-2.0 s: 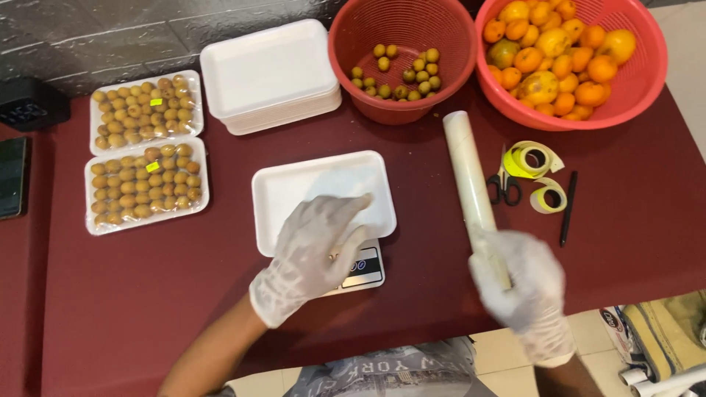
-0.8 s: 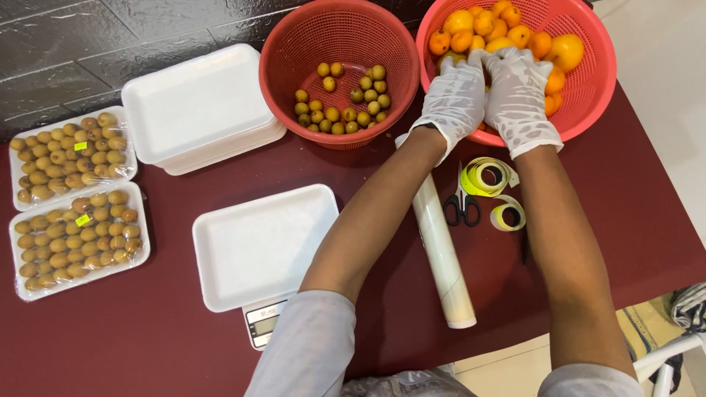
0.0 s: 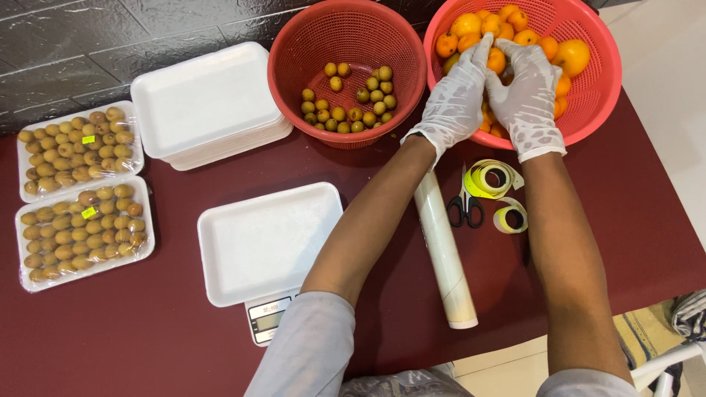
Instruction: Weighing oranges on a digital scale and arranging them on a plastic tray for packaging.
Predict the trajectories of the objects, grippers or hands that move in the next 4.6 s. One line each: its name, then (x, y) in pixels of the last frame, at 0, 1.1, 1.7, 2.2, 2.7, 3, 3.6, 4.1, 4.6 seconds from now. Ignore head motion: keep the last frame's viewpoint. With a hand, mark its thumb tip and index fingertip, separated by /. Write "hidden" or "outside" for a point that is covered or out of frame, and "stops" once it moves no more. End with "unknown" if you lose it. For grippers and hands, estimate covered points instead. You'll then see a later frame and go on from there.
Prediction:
small orange mandarin: (495, 61) (399, 98) (266, 192) (262, 219) (262, 221) (265, 222) stops
left hand: (466, 96)/(487, 34) (279, 189)/(283, 154) (207, 273)/(166, 227) (236, 281)/(206, 230) (238, 280)/(223, 225) stops
right hand: (486, 70)/(498, 42) (401, 111)/(402, 73) (268, 207)/(248, 175) (262, 236)/(245, 206) (271, 234)/(257, 208) (269, 236)/(259, 209) (273, 239)/(260, 207) (266, 242)/(251, 207) (271, 238)/(260, 205)

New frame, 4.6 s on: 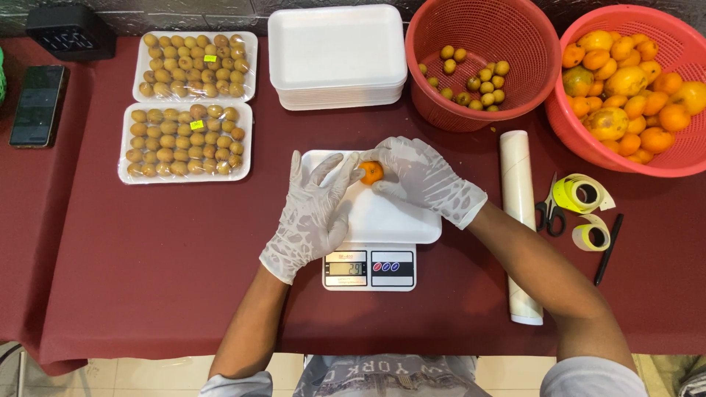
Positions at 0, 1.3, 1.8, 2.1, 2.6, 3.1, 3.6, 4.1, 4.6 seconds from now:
small orange mandarin: (675, 118) (675, 118) (675, 118) (675, 118) (675, 118) (681, 119) (682, 120) outside (687, 110)
left hand: (339, 218)/(353, 156) (426, 190)/(451, 130) (573, 138)/(615, 107) (601, 112)/(636, 75) (631, 127)/(660, 94) (615, 157)/(686, 109) (622, 158)/(687, 111) (617, 151)/(691, 114) (613, 141)/(673, 102)
right hand: (371, 188)/(367, 155) (441, 168)/(443, 128) (624, 108)/(634, 86) (690, 108)/outside (659, 122)/(695, 103) (671, 117)/(698, 104) (672, 121)/(696, 107) (698, 120)/outside (666, 111)/outside

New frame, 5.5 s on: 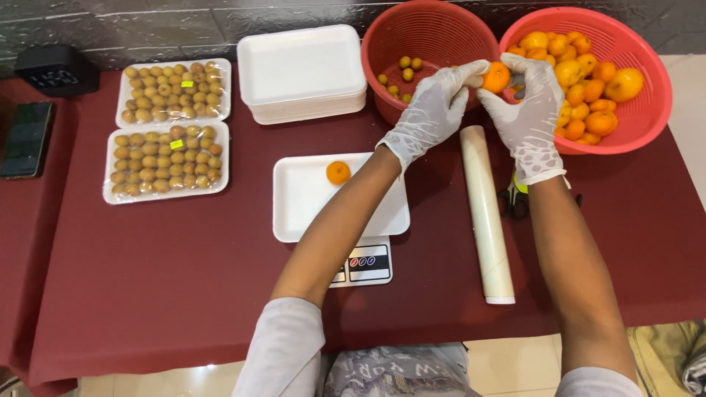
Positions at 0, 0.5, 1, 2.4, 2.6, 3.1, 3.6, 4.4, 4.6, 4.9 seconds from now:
small orange mandarin: (495, 77) (415, 85) (364, 105) (338, 197) stops
left hand: (461, 95)/(485, 62) (392, 93)/(406, 67) (355, 107)/(357, 80) (334, 212)/(331, 184) (335, 210)/(330, 184) (331, 209)/(321, 189) (333, 213)/(321, 192) (333, 214)/(322, 192) (331, 215)/(321, 193) (327, 214)/(319, 194)
right hand: (482, 88)/(507, 57) (406, 96)/(423, 65) (357, 117)/(368, 86) (342, 213)/(336, 181) (343, 209)/(334, 179) (346, 205)/(345, 179) (344, 208)/(348, 187) stops

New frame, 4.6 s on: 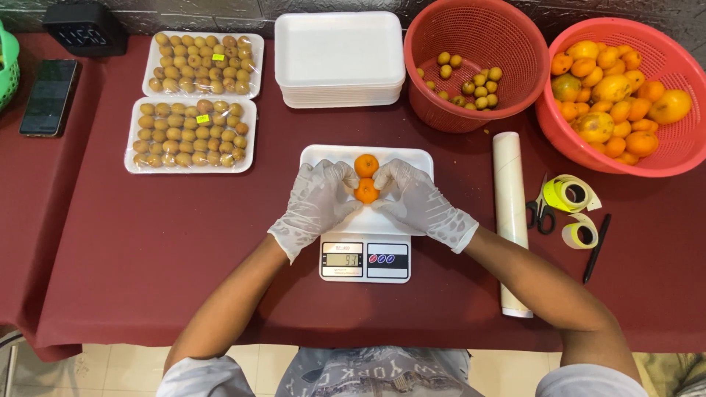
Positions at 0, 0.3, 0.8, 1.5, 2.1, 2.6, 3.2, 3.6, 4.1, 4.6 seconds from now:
small orange mandarin: (642, 143) (642, 143) (642, 143) (642, 143) (642, 143) (642, 143) (643, 142) (643, 141) (644, 140) (651, 121)
left hand: (357, 209)/(351, 185) (353, 207)/(348, 186) (355, 206)/(350, 186) (358, 208)/(349, 183) (430, 243)/(421, 232) (499, 252)/(484, 238) (600, 164)/(595, 149) (639, 166)/(642, 146) (627, 166)/(626, 150) (616, 144)/(629, 106)
right hand: (372, 205)/(378, 184) (373, 205)/(379, 184) (374, 204)/(379, 183) (376, 203)/(379, 181) (427, 229)/(427, 207) (518, 236)/(530, 209) (671, 127)/(682, 112) (660, 131)/(677, 106) (631, 147)/(653, 122) (648, 131)/(678, 102)

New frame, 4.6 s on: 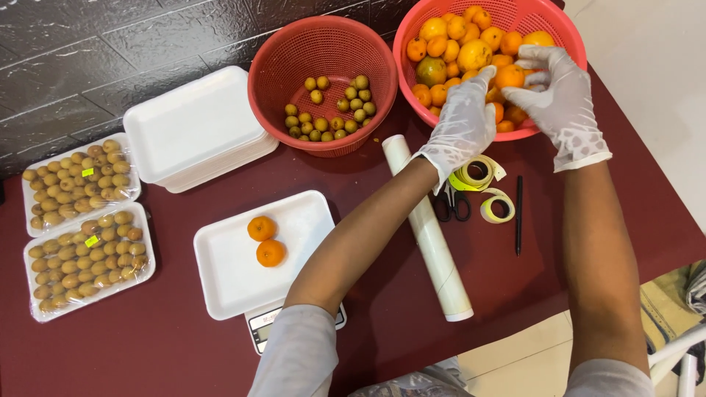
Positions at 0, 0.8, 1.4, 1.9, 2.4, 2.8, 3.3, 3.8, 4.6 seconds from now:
small orange mandarin: (509, 78) (405, 67) (281, 127) (236, 192) (235, 253) (260, 281) (271, 283) stops
left hand: (493, 107)/(489, 67) (396, 76)/(397, 45) (273, 137)/(271, 113) (234, 209)/(226, 186) (238, 272)/(225, 245) (256, 299)/(246, 275) (269, 299)/(258, 279) (273, 296)/(264, 275) (268, 293)/(261, 269)
right hand: (509, 90)/(523, 53) (410, 82)/(422, 46) (289, 140)/(286, 104) (246, 205)/(237, 167) (248, 267)/(228, 232) (268, 295)/(255, 263) (279, 294)/(265, 266) stops

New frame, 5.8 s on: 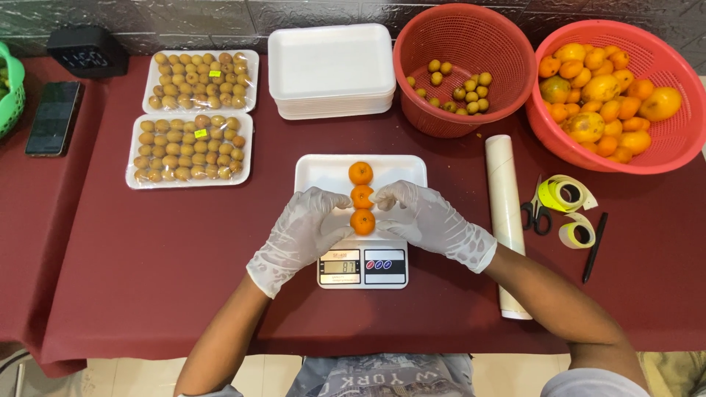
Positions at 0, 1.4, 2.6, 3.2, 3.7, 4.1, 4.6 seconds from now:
small orange mandarin: (558, 111) (558, 111) hidden (592, 77) (559, 84) (475, 109) (402, 152)
left hand: (346, 234)/(347, 205) (558, 159)/(555, 157) (555, 117)/(547, 116) (559, 93)/(582, 62) (537, 90)/(552, 70) (455, 117)/(468, 99) (383, 162)/(397, 145)
right hand: (378, 224)/(377, 202) (605, 142)/(608, 124) (563, 124)/(559, 113) (586, 85)/(609, 64) (550, 98)/(569, 71) (466, 127)/(477, 88) (402, 165)/(397, 134)

